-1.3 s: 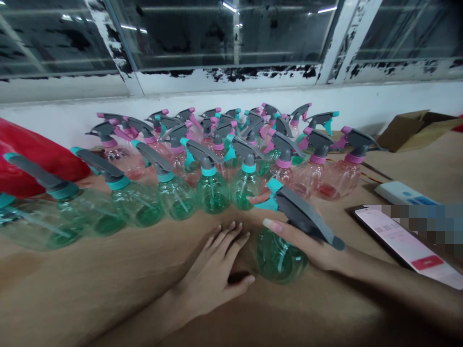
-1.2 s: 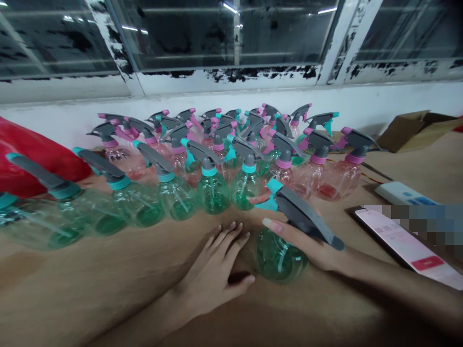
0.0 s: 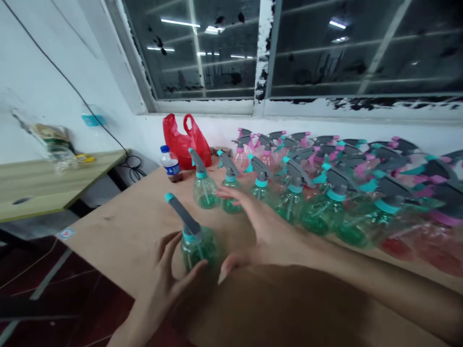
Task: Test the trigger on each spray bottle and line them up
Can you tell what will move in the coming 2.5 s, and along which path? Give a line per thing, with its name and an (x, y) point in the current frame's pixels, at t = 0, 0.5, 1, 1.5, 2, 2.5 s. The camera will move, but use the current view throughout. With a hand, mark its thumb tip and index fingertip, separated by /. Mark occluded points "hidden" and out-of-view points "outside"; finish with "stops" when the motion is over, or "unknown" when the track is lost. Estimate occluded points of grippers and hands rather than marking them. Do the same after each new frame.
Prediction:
green spray bottle with grey and teal trigger: (197, 245) (172, 194) (176, 187) (180, 181) stops
green spray bottle with grey and teal trigger: (205, 187) (205, 187) (201, 189) (206, 227) (312, 265) (378, 275)
left hand: (199, 262)/(189, 236) (174, 202)/(165, 191) unknown
right hand: (220, 271)/(218, 189) (191, 170)/(201, 155) (192, 166)/(194, 155) (190, 208)/(187, 188) (327, 259)/(323, 219) (423, 260)/(400, 229)

